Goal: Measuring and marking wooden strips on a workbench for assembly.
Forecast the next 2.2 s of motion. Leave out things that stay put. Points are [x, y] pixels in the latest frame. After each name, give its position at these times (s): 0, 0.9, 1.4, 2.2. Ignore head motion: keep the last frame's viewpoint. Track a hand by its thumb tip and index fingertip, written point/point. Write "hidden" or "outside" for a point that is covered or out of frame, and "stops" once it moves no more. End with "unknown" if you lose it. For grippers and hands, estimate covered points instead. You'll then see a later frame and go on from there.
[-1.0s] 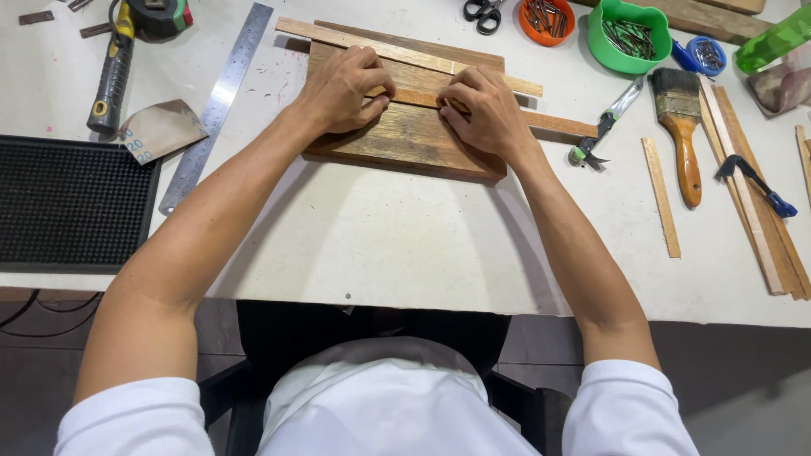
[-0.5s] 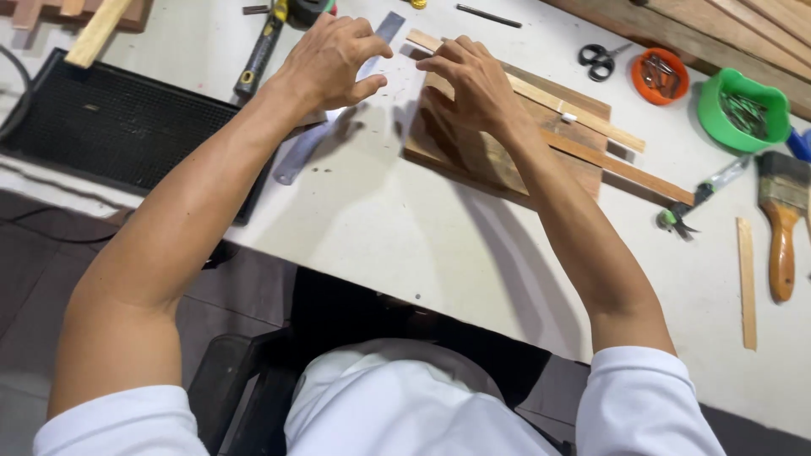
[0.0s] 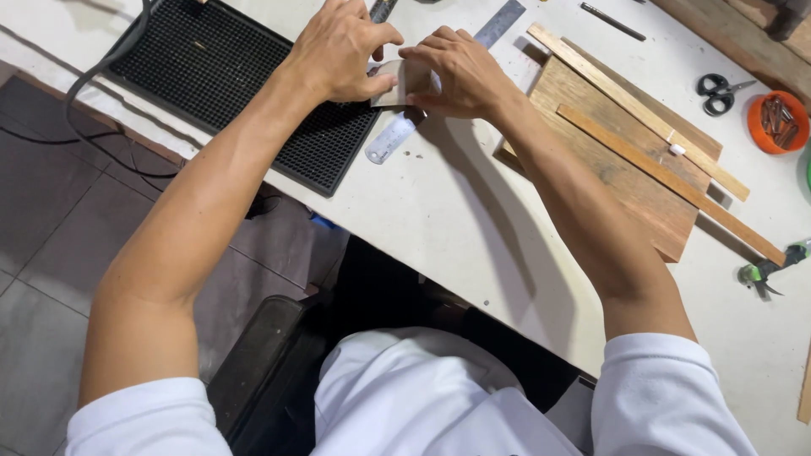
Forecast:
piece of sandpaper: [400, 84] [518, 28] [694, 100] [631, 134]
left hand: [392, 77]/[396, 41] [498, 32]/[514, 15] [672, 105]/[724, 86] [609, 126]/[629, 122]
right hand: [413, 102]/[403, 53] [537, 27]/[543, 25] [696, 114]/[708, 99] [648, 164]/[653, 157]

